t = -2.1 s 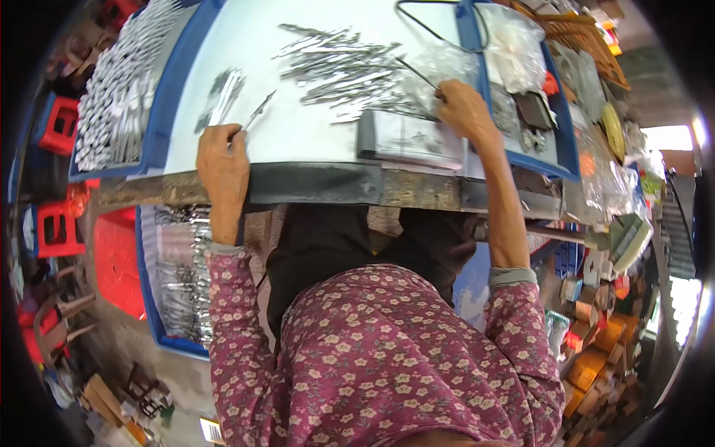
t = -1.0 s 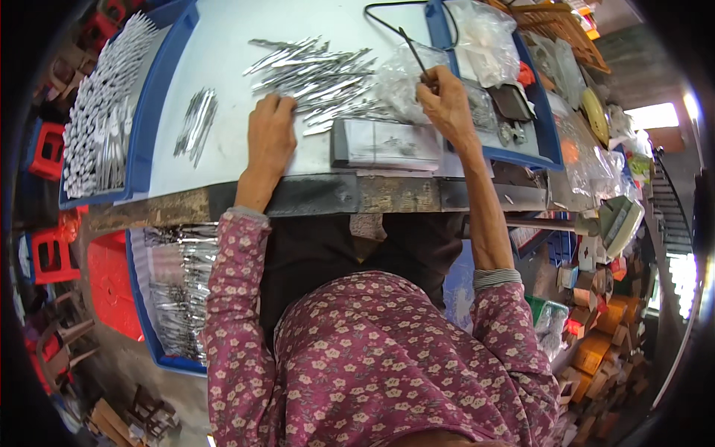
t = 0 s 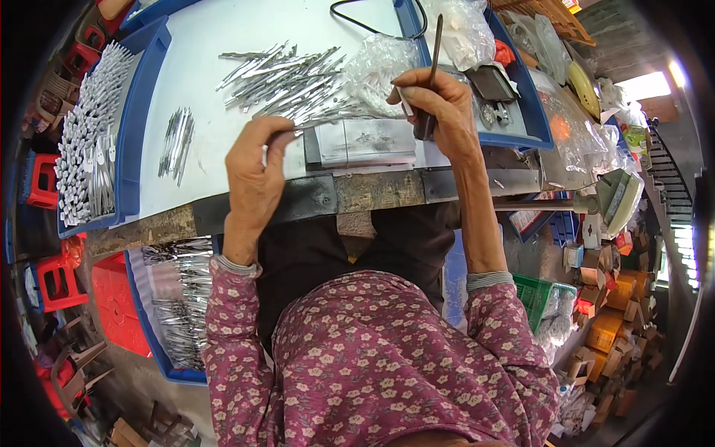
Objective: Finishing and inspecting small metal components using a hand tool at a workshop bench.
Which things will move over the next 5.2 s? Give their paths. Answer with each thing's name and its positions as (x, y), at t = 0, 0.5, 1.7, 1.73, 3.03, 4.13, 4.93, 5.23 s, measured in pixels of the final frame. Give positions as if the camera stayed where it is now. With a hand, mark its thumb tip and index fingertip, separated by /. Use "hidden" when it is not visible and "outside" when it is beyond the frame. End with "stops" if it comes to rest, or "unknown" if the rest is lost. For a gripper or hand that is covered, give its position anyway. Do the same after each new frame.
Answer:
dark-handled slim hand tool: (431, 78) (407, 105) (387, 170) (386, 169) (393, 102) (433, 103) (456, 108) (434, 66)
slim metal handle: (311, 124) (360, 147) (346, 147) (345, 147) (340, 139) (351, 139) stops
small white plastic insert: (403, 102) (384, 118) (363, 149) (362, 149) hidden hidden hidden hidden
left hand: (285, 136)/(288, 126) (343, 150)/(345, 137) (344, 154)/(351, 133) (344, 153)/(351, 133) (333, 142)/(333, 140) stops
right hand: (409, 91)/(396, 81) (389, 125)/(389, 109) (397, 167)/(376, 151) (397, 165)/(376, 150) (359, 126)/(369, 110) (387, 110)/(399, 108) (419, 107)/(424, 107) (411, 84)/(415, 79)

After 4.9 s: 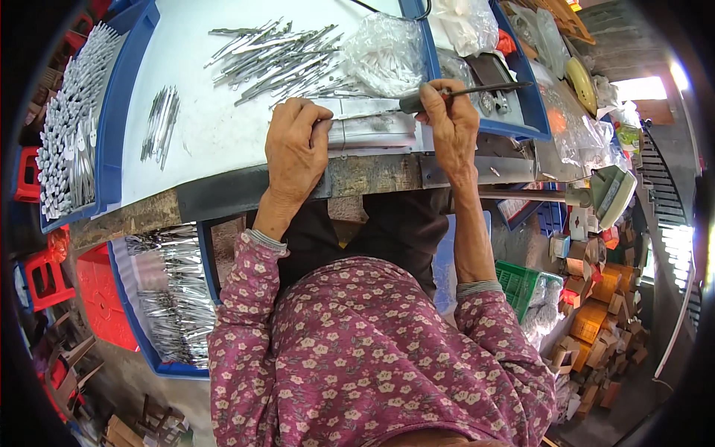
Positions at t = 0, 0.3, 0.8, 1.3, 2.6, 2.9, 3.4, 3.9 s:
dark-handled slim hand tool: (460, 93) (440, 49) (363, 52) (369, 52) (418, 65) (426, 81) (411, 95) (424, 101)
slim metal handle: (353, 116) (353, 117) (351, 118) (252, 125) (179, 131) stops
slim metal handle: hidden hidden hidden hidden hidden hidden (259, 96) (287, 95)
small white plastic insert: hidden hidden hidden hidden (396, 75) (396, 98) (381, 110) (392, 107)
left hand: (325, 122)/(325, 118) (324, 123)/(324, 116) (333, 124)/(330, 120) (243, 134)/(240, 132) (236, 111)/(234, 102) (261, 95)/(258, 84) (246, 113)/(249, 111) (279, 98)/(280, 92)
right hand: (422, 89)/(426, 90) (414, 65)/(418, 60) (377, 66)/(380, 65) (383, 67)/(390, 67) (397, 77)/(394, 58) (395, 99)/(395, 83) (382, 119)/(379, 102) (403, 115)/(391, 96)

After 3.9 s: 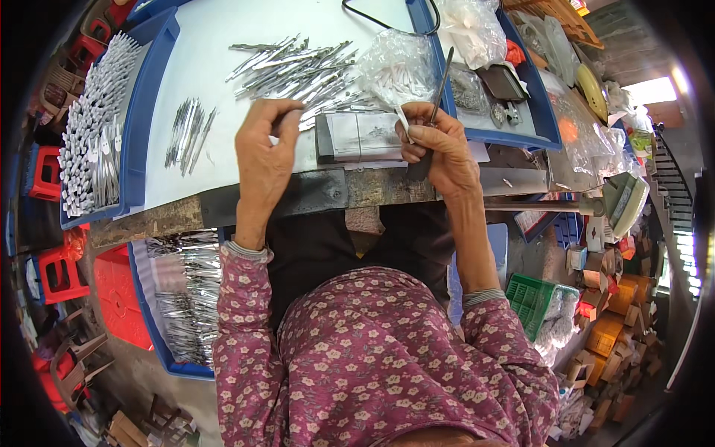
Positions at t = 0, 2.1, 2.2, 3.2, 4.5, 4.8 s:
dark-handled slim hand tool: (433, 115) (378, 167) (378, 167) (367, 176) (363, 183) (365, 176)
slim metal handle: (304, 111) (348, 154) (348, 154) (340, 168) stops
small white plastic insert: (403, 121) hidden hidden hidden hidden (354, 180)
left hand: (296, 113)/(298, 107) (347, 150)/(351, 144) (347, 150)/(350, 144) (339, 162)/(343, 156) (343, 169)/(344, 163) (341, 167)/(342, 163)
right hand: (413, 128)/(402, 110) (380, 175)/(377, 163) (380, 175)/(376, 163) (370, 186)/(367, 174) (367, 194)/(365, 183) (367, 191)/(366, 181)

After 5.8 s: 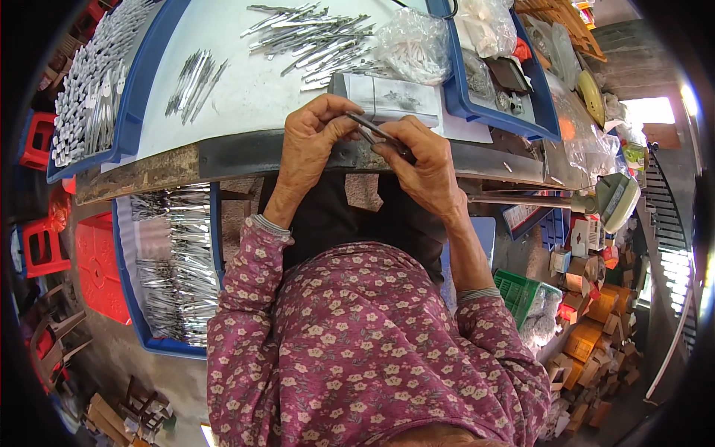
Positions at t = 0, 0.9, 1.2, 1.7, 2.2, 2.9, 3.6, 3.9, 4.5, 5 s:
dark-handled slim hand tool: (381, 133) (385, 117) (391, 90) (460, 56) (476, 63) (446, 84) (444, 72) (471, 81) (477, 101) (461, 111)
slim metal handle: (353, 124) (360, 109) (369, 92) (376, 100) (374, 99) (375, 98) (374, 96) (375, 99) (386, 98) (390, 98)
left hand: (353, 118)/(357, 112) (356, 103)/(359, 95) (366, 92)/(366, 84) (365, 102)/(364, 97) (364, 103)/(364, 98) (368, 104)/(369, 100) (369, 99)/(369, 97) (366, 103)/(368, 98) (374, 103)/(376, 96) (379, 105)/(381, 98)
right hand: (381, 149)/(379, 134) (394, 132)/(382, 118) (403, 103)/(396, 90) (418, 65)/(412, 49) (429, 60)/(440, 55) (409, 89)/(422, 85) (408, 77)/(421, 74) (417, 66)/(430, 57) (448, 91)/(444, 92) (441, 102)/(438, 100)

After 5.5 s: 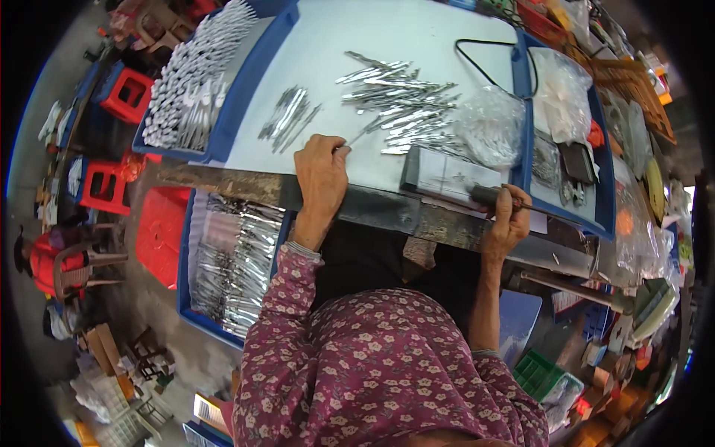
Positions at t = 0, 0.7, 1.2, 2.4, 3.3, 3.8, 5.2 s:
dark-handled slim hand tool: (516, 205) (520, 201) (515, 202) (513, 202) (523, 195) (526, 189) (531, 182)
small bunch of metal handles: (286, 117) (288, 118) (290, 112) (284, 110) (240, 134) (213, 265) (214, 267)
left hand: (346, 149)/(342, 145) (310, 127)/(291, 105) (292, 119)/(290, 94) (292, 118)/(282, 108) (255, 127)/(245, 121) (210, 266)/(211, 256) (206, 287)/(207, 272)
right hand: (504, 192)/(505, 186) (508, 188)/(508, 183) (502, 191)/(504, 184) (500, 194)/(501, 186) (513, 178)/(507, 181) (514, 176)/(509, 177) (519, 169)/(516, 170)

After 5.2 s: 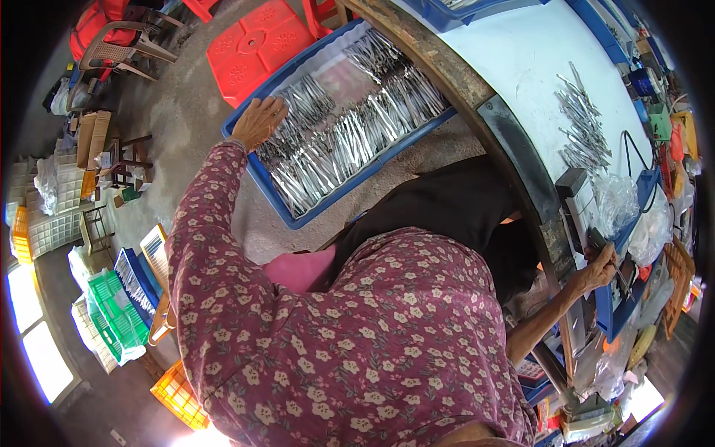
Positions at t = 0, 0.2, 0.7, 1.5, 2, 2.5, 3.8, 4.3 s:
dark-handled slim hand tool: (610, 259) (609, 260) (612, 268) (590, 301) (550, 303) (537, 290) (519, 279) (520, 280)
large loose pile of metal handles: (582, 124) (582, 124) (582, 124) (582, 124) (563, 126) (558, 126) (564, 131) (562, 132)
left hand: (272, 121)/(285, 107) (275, 119)/(283, 107) (273, 115)/(284, 99) (552, 112)/(569, 111) (561, 71)/(572, 75) (555, 70)/(556, 68) (591, 154)/(589, 119) (585, 146)/(588, 129)
right hand: (612, 245)/(606, 243) (611, 246)/(605, 244) (608, 248)/(606, 245) (589, 288)/(585, 283) (540, 289)/(538, 288) (527, 279)/(524, 279) (508, 271)/(506, 272) (507, 271)/(505, 272)

